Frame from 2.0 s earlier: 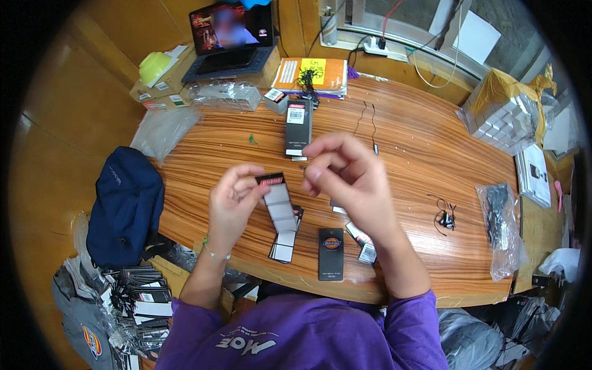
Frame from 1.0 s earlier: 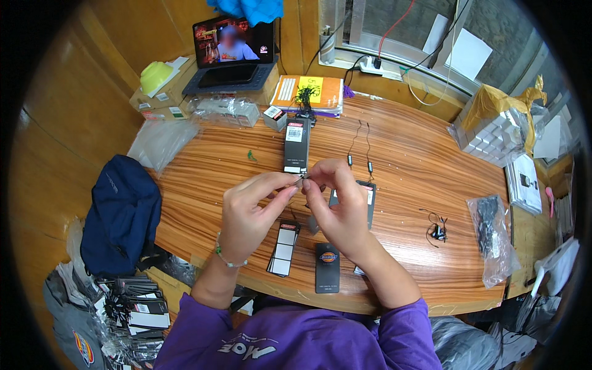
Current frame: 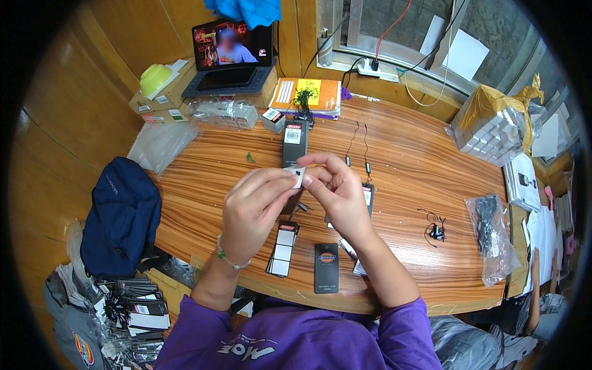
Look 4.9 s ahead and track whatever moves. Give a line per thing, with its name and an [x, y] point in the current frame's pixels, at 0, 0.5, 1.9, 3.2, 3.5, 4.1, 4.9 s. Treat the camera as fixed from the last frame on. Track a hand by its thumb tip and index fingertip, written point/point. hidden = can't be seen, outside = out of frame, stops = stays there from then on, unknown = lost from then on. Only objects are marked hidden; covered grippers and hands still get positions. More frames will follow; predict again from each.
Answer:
long white tag with red header: [292, 177] [250, 163] [311, 222] [291, 205] [291, 208] [292, 215] [305, 185]
dark hang tag with barcode label: [291, 201] [290, 211] [315, 215] [291, 205] [285, 212] [288, 210] [303, 187]
black string with plastic seal: [302, 206] [303, 210] [306, 197] [293, 188] [296, 198] [301, 170] [338, 158]
left hand: [289, 190]/[292, 180] [289, 197]/[296, 191] [307, 203]/[303, 185] [287, 189]/[289, 178] [286, 197]/[290, 185] [287, 181]/[278, 163] [309, 185]/[310, 177]
right hand: [303, 177]/[301, 165] [325, 158]/[319, 161] [346, 162]/[338, 153] [300, 189]/[308, 181] [301, 199]/[304, 188] [299, 177]/[297, 189] [344, 143]/[327, 160]

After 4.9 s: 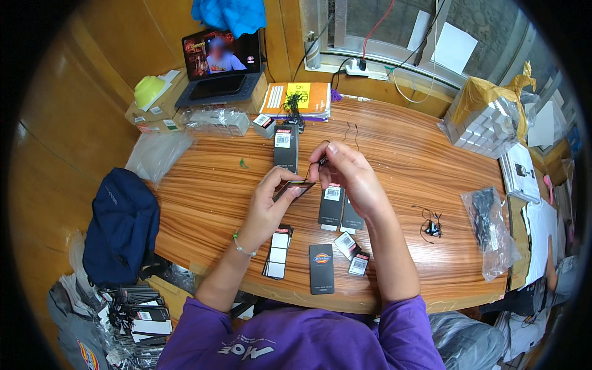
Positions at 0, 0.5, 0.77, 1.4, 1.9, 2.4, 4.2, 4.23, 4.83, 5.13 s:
long white tag with red header: [294, 188] [308, 206] [314, 213] [325, 227] stops
dark hang tag with barcode label: [292, 191] [296, 193] [316, 203] [333, 203] [319, 199] stops
black string with plastic seal: [323, 160] [334, 157] [349, 161] [343, 157] [344, 163] stops
black string with plastic seal: hidden hidden hidden hidden hidden hidden [433, 230] [435, 229] [435, 226] [480, 207]
left hand: [298, 188]/[299, 180] [298, 186]/[300, 170] [322, 185]/[320, 175] [333, 190]/[328, 171] [320, 243]/[316, 211] [321, 275]/[316, 247] [317, 262]/[323, 255] [318, 262]/[324, 256] [330, 259]/[335, 253] [323, 252]/[330, 248]
right hand: [328, 145]/[313, 162] [363, 128]/[347, 143] [405, 114]/[389, 123] [355, 102]/[349, 113] [354, 119]/[358, 113] [352, 253]/[362, 239] [434, 238]/[435, 236] [436, 240]/[437, 237] [457, 219]/[458, 220] [481, 210]/[480, 202]

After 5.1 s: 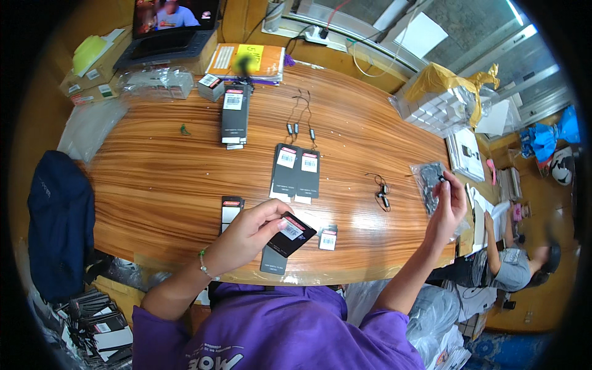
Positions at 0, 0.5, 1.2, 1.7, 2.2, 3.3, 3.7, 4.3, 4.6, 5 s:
dark hang tag with barcode label: [290, 235] [273, 232] [248, 215] [251, 203] [230, 171] [247, 168] [250, 168] [250, 164] [243, 172] [243, 174]
black string with plastic seal: [440, 179] [278, 202] [273, 174] [275, 165] hidden hidden hidden hidden hidden hidden
left hand: [286, 225]/[293, 220] [268, 221]/[277, 217] [244, 194]/[248, 193] [239, 183]/[244, 179] [224, 166]/[223, 148] [239, 179]/[244, 161] [242, 182]/[248, 162] [237, 176]/[244, 159] stops
right hand: [442, 182]/[440, 175] [284, 192]/[274, 190] [362, 136]/[354, 115] [356, 127]/[344, 120] [260, 169]/[263, 176] [257, 176]/[266, 181] [259, 175]/[269, 181] [255, 169]/[264, 182] [256, 165]/[265, 174] [255, 171]/[264, 179]

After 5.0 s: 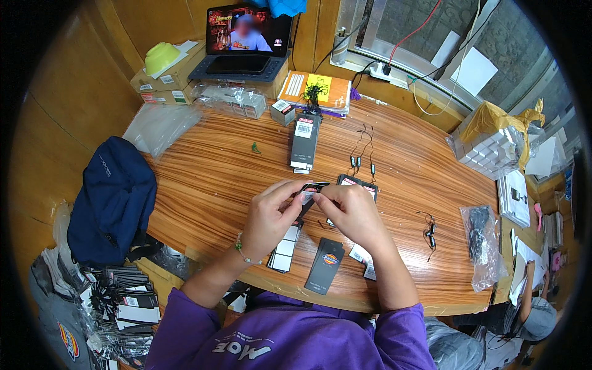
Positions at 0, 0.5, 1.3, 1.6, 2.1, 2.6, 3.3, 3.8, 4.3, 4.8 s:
dark hang tag with barcode label: [307, 198] [312, 192] [306, 201] [309, 208] [310, 207] [313, 199] [313, 218] [364, 189] [335, 239] [312, 222]
black string with plastic seal: hidden hidden hidden hidden hidden [303, 224] [321, 207] [370, 199] [338, 228] [327, 225]
long white tag with red header: [285, 247] [285, 247] [285, 247] [285, 247] [285, 247] [285, 247] [285, 247] [285, 244] [294, 220] [298, 218]
left hand: [303, 196]/[307, 182] [304, 200]/[311, 185] [300, 197]/[306, 183] [304, 200]/[311, 184] [305, 199]/[313, 185] [301, 203]/[315, 186] [309, 211]/[322, 184] [291, 233]/[291, 210] [297, 204]/[299, 190] [306, 211]/[301, 202]
right hand: [319, 197]/[325, 205] [319, 197]/[324, 204] [319, 189]/[332, 184] [314, 197]/[320, 180] [317, 194]/[318, 174] [326, 189]/[320, 191] [387, 159]/[380, 158] [416, 200]/[419, 166] [338, 216]/[338, 200] [319, 213]/[323, 187]

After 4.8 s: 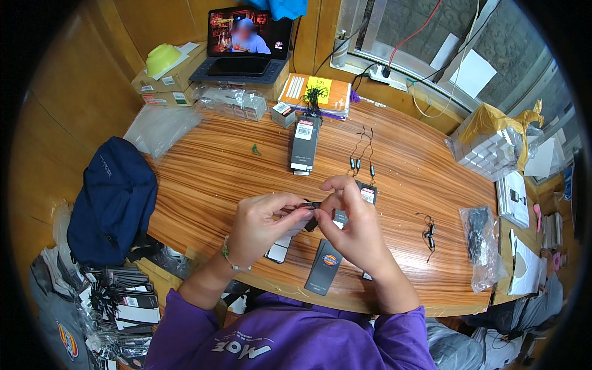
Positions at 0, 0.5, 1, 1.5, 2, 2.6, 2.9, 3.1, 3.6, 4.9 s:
dark hang tag with barcode label: [313, 222] [311, 212] [308, 213] [305, 214] [319, 217] [302, 197] [316, 221] [306, 219] [320, 206] [312, 212]
black string with plastic seal: [326, 226] [316, 224] [307, 221] [323, 212] [312, 205] [291, 192] [297, 196] [302, 195] [307, 195] [306, 203]
long white tag with red header: [299, 218] [307, 209] [280, 184] [308, 199] [300, 222] [312, 222] [317, 222] [309, 223] hidden hidden
left hand: [307, 212]/[302, 203] [310, 220]/[308, 208] [300, 213]/[307, 201] [299, 205]/[303, 196] [300, 209]/[302, 202] [298, 197]/[297, 192] [299, 199]/[303, 198] [298, 198]/[302, 198] [302, 203]/[314, 187] [302, 209]/[308, 196]
right hand: [320, 213]/[324, 188] [321, 211]/[322, 187] [318, 198]/[315, 197] [392, 159]/[384, 162] [396, 166]/[388, 166] [328, 198]/[327, 183] [317, 207]/[319, 192] [322, 204]/[324, 188] [328, 199]/[333, 184] [321, 204]/[326, 187]

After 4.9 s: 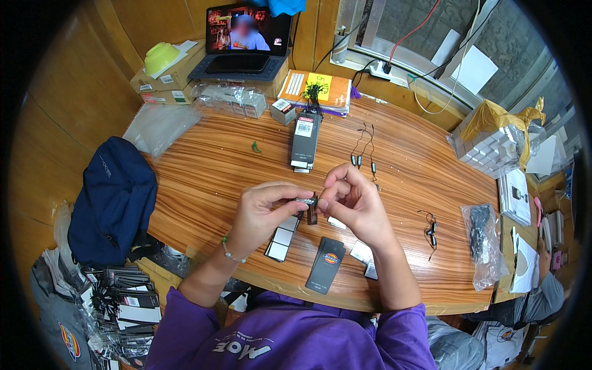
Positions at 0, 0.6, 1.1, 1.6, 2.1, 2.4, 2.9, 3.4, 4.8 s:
dark hang tag with barcode label: [313, 210] [297, 220] [319, 221] [353, 221] [355, 208] [366, 202] stops
black string with plastic seal: [306, 201] [308, 201] [350, 170] [381, 159] [396, 168] [400, 161] [378, 164] [378, 169] [378, 169]
long white tag with red header: hidden [290, 222] [312, 227] [329, 231] [342, 234] [358, 228] [356, 230] [361, 229] [361, 229]
left hand: [302, 207]/[308, 194] [302, 208]/[306, 196] [316, 212]/[317, 181] [353, 201]/[357, 181] [360, 193]/[366, 182] [370, 188]/[372, 177] [366, 194]/[367, 175] [308, 244]/[308, 222] [330, 254]/[331, 238]
right hand: [322, 202]/[326, 185] [307, 207]/[305, 193] [338, 177]/[331, 181] [371, 152]/[365, 160] [424, 126]/[420, 137] [421, 110]/[418, 122] [387, 116]/[386, 127] [376, 123]/[377, 124] [355, 256]/[369, 234]

